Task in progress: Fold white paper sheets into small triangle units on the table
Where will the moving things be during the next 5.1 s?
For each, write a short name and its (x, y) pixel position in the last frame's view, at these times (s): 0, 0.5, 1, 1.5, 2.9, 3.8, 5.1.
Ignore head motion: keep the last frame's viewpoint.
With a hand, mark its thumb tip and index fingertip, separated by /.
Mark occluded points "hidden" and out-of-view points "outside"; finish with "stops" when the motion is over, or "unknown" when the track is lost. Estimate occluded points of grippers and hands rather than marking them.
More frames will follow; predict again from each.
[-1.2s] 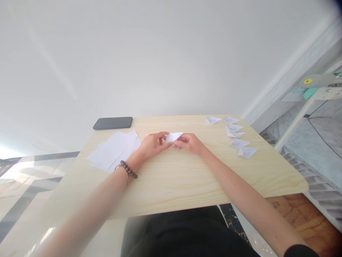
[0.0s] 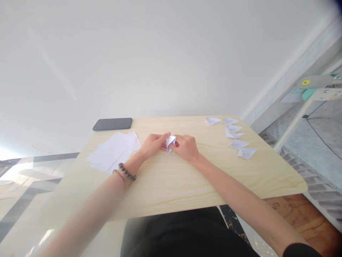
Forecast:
left hand: (169, 134)/(172, 143) (166, 136)/(170, 140) (165, 135)/(168, 135) (166, 135)/(169, 136) (170, 146)/(171, 144) (169, 147)/(162, 147) (172, 147)/(171, 138)
right hand: (172, 142)/(176, 147) (174, 143)/(172, 141) (176, 140)/(171, 140) (173, 138)/(175, 144) (176, 141)/(176, 138) (175, 141)/(176, 143) (175, 141)/(175, 141)

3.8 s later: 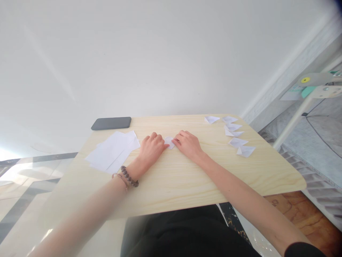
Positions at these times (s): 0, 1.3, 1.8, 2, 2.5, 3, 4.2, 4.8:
left hand: (168, 146)/(161, 146) (171, 146)/(171, 137) (170, 146)/(167, 140) (170, 149)/(168, 141) (166, 143)/(169, 142) (165, 139)/(165, 142) (167, 141)/(167, 138) (169, 140)/(169, 139)

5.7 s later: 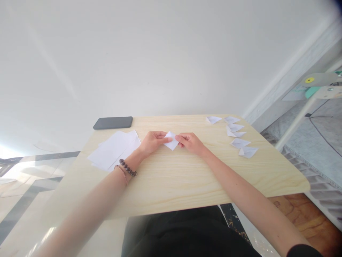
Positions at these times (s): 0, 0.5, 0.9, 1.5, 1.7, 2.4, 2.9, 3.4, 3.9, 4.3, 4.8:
left hand: (172, 139)/(172, 138) (169, 136)/(173, 137) (169, 138)/(169, 136) (168, 135)/(171, 141) (170, 139)/(170, 147) (170, 136)/(172, 142) (171, 143)/(169, 137) (169, 137)/(168, 140) (167, 141)/(172, 142) (168, 141)/(167, 144) (167, 139)/(164, 143)
right hand: (177, 138)/(181, 146) (179, 135)/(183, 144) (176, 143)/(176, 150) (177, 144)/(178, 149) (176, 144)/(180, 150) (177, 143)/(179, 148) (176, 143)/(179, 148) (176, 140)/(175, 141) stops

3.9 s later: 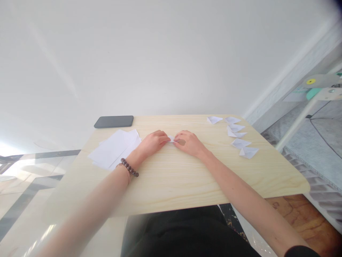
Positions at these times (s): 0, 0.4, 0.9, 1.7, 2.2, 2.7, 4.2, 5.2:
left hand: (168, 141)/(172, 142) (169, 141)/(167, 143) (168, 138)/(165, 142) (167, 139)/(165, 139) (168, 142)/(171, 141) (168, 141)/(170, 141) (165, 139)/(166, 139) (163, 139)/(164, 139)

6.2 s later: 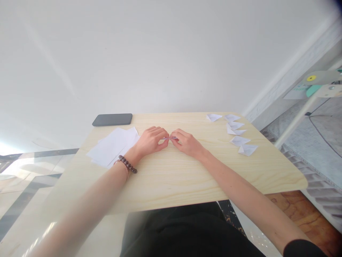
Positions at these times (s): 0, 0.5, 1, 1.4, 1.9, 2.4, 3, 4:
left hand: (167, 140)/(168, 139) (167, 139)/(169, 139) (167, 139)/(168, 139) (167, 139)/(168, 138) (167, 137)/(167, 137) (167, 137)/(170, 136) (167, 138)/(171, 137) (169, 131)/(172, 132)
right hand: (174, 140)/(171, 140) (175, 139)/(174, 139) (176, 139)/(177, 139) (176, 139)/(178, 139) (176, 138)/(178, 139) (176, 136)/(177, 138) (177, 136)/(177, 137) (173, 140)/(176, 140)

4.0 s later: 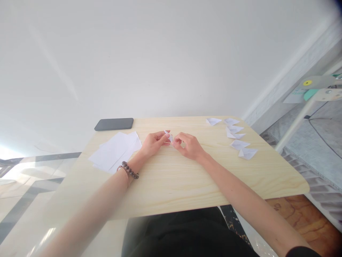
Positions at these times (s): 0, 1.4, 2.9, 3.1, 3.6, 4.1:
left hand: (170, 135)/(173, 136) (173, 143)/(175, 138) (169, 141)/(165, 147) (169, 141)/(172, 142) stops
right hand: (174, 144)/(176, 144) (174, 147)/(174, 151) (175, 140)/(173, 137) (174, 142)/(171, 138) (176, 143)/(170, 141) (173, 143)/(173, 141)

